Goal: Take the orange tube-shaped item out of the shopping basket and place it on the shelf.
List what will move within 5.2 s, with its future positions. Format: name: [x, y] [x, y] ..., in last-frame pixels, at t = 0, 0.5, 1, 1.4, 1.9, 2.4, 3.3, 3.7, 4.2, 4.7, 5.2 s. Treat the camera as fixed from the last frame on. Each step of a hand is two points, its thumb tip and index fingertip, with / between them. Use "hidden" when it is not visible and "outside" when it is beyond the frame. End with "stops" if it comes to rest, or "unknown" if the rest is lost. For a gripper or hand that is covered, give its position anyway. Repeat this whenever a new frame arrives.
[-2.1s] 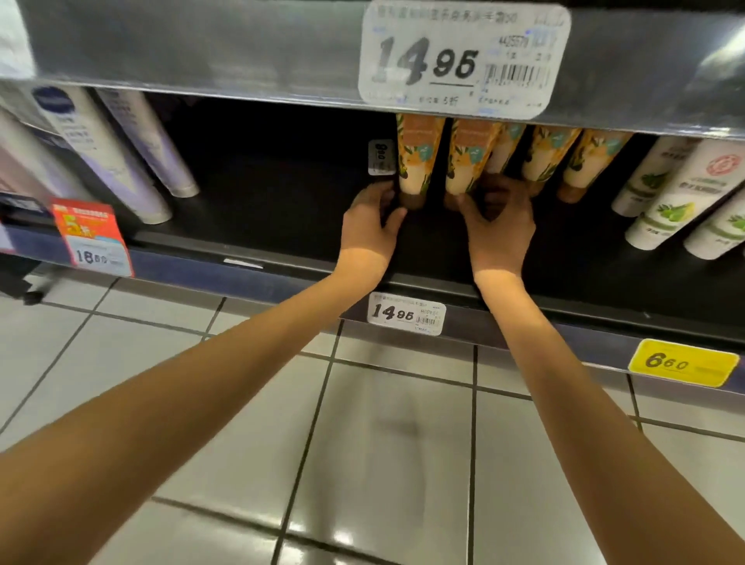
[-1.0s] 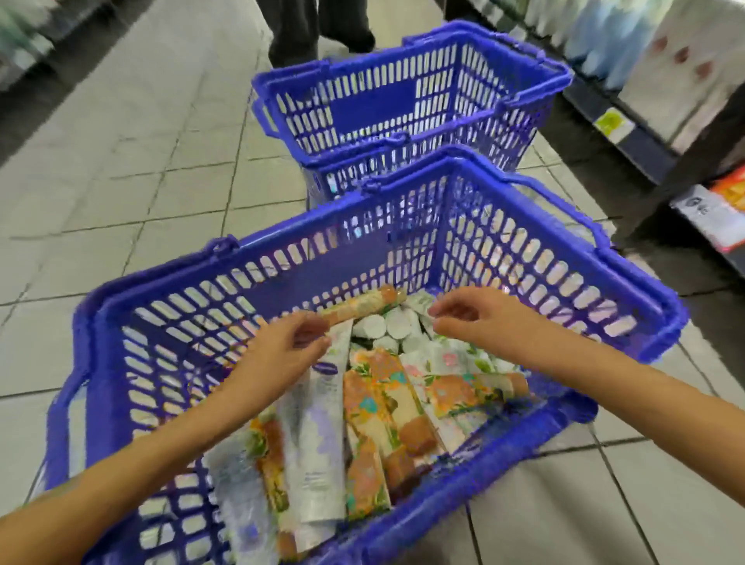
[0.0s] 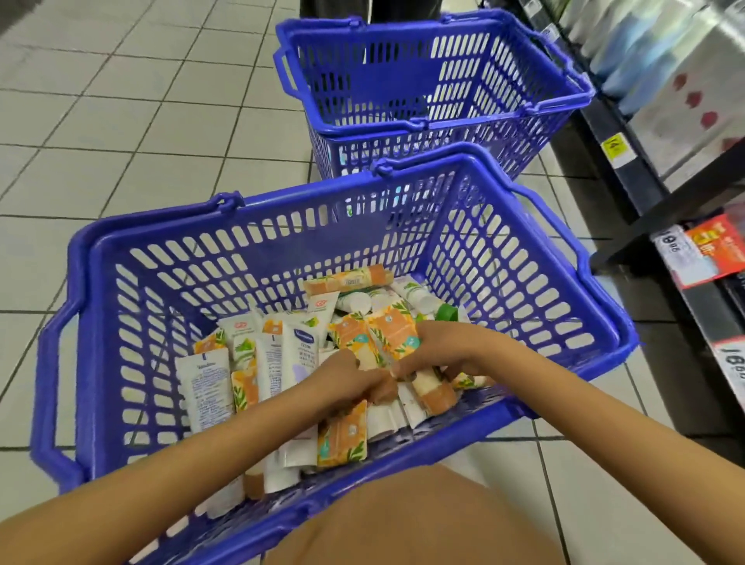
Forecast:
orange hand cream tube: [362, 352] [433, 302] outside outside outside outside outside stops
orange hand cream tube: [407, 355] [515, 314] outside outside outside outside stops
orange hand cream tube: [342, 433] [342, 433] [342, 433] [342, 433] [342, 433] [342, 433] [342, 433] [342, 433] [342, 433] [342, 433] [382, 372]
orange hand cream tube: [468, 379] [468, 379] [468, 379] [468, 379] [468, 379] [468, 379] [468, 379] [468, 379] [468, 379] [442, 383] [458, 298]
left hand: [386, 367]/[374, 383] [441, 370]/[442, 345] outside outside outside outside outside [638, 406]/[673, 415] [336, 313]/[350, 307] [347, 402]/[374, 386] [403, 346]/[413, 328]
right hand: [388, 369]/[396, 353] [484, 309]/[471, 317] outside outside outside outside outside outside [523, 309]/[520, 303] [460, 394]/[449, 374] [445, 290]/[432, 299]

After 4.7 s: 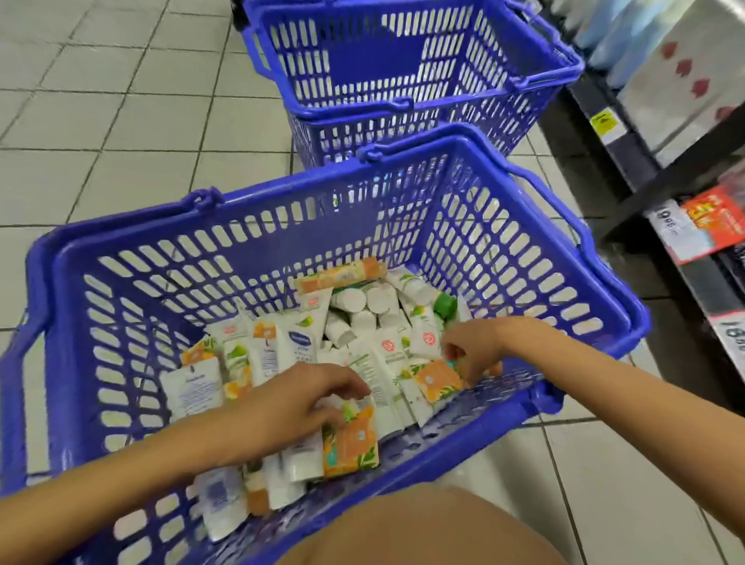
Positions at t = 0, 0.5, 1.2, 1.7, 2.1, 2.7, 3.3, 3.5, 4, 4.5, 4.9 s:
orange hand cream tube: [349, 437] [389, 375] outside outside outside outside outside outside outside outside outside
orange hand cream tube: [447, 377] [465, 291] outside outside outside outside stops
left hand: [351, 407]/[378, 387] [408, 345]/[417, 325] outside outside outside outside outside outside outside outside [696, 412]/[728, 407]
right hand: [466, 387]/[453, 367] [448, 282]/[435, 292] outside outside outside outside outside outside outside outside outside

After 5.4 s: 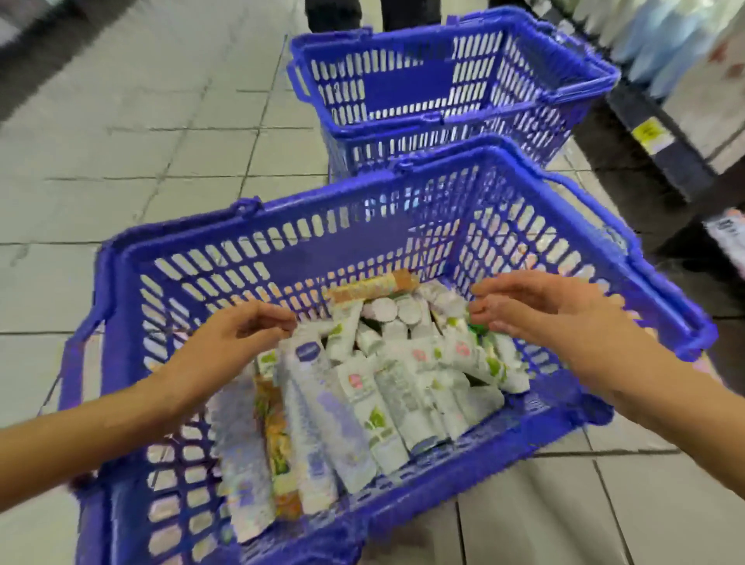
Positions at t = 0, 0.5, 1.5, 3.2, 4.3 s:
orange hand cream tube: [279, 454] [279, 454] [284, 453] outside outside
orange hand cream tube: hidden [273, 342] [291, 353] outside outside
left hand: [285, 334]/[299, 320] [249, 398]/[261, 382] [291, 334]/[293, 346] outside outside
right hand: [477, 307]/[469, 299] [282, 409]/[280, 430] [291, 399]/[267, 403] outside outside

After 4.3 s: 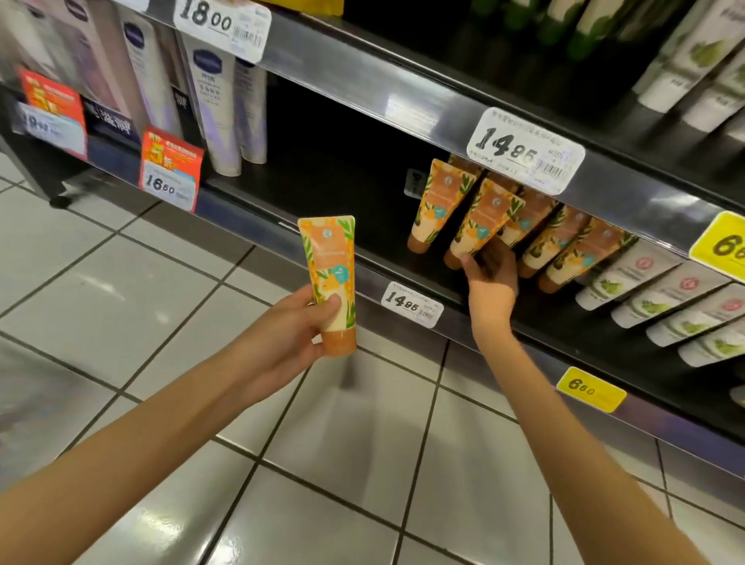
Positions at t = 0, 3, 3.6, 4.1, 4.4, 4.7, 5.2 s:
orange hand cream tube: [332, 283] hidden hidden [519, 245] stops
orange hand cream tube: hidden outside hidden outside [344, 281] [390, 299] [387, 302]
orange hand cream tube: hidden outside hidden [56, 186] [407, 298] [495, 304] [560, 264]
right hand: [465, 255]/[487, 241] outside unknown

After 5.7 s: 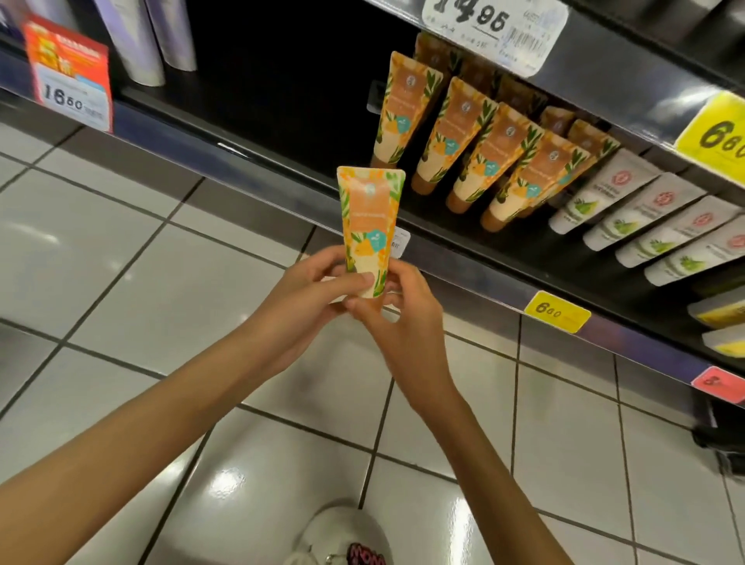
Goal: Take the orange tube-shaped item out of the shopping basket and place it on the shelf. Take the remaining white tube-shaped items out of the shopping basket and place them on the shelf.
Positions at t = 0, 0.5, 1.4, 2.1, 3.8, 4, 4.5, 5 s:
orange hand cream tube: [369, 237] [572, 211] hidden hidden hidden hidden hidden hidden
white and lavender Vaseline tube: hidden hidden hidden hidden hidden outside outside [143, 4]
left hand: [373, 275]/[383, 252] [375, 286]/[394, 263] outside unknown
right hand: [342, 298]/[363, 258] [527, 239]/[554, 226] outside unknown

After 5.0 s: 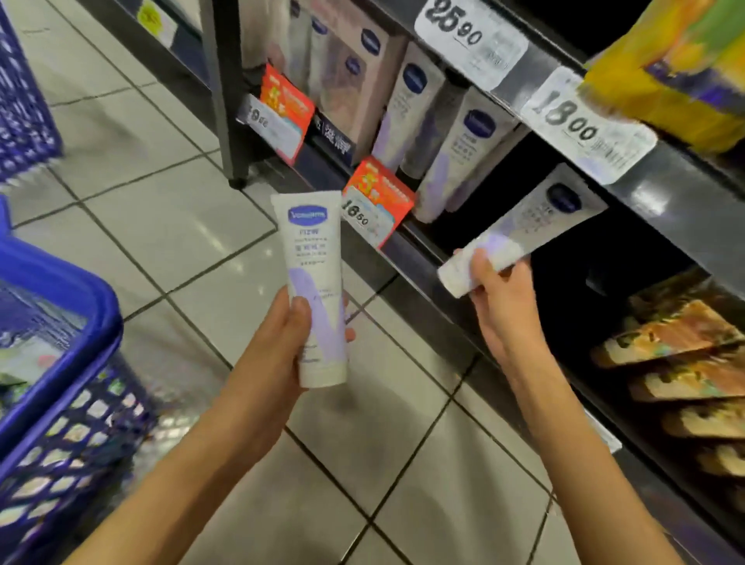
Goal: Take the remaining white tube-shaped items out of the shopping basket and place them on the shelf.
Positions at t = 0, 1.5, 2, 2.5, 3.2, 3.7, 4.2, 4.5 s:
white and lavender Vaseline tube: [314, 288] [508, 226] [499, 193] [492, 193] hidden hidden hidden hidden
white and lavender Vaseline tube: [524, 230] [479, 208] [479, 208] hidden hidden hidden hidden hidden
left hand: [300, 300]/[334, 277] [310, 317]/[322, 298] [307, 335]/[318, 313] [286, 347]/[303, 320] unknown
right hand: [473, 254]/[486, 233] [450, 255]/[474, 235] [455, 225]/[487, 214] [430, 246]/[456, 235] outside outside outside outside

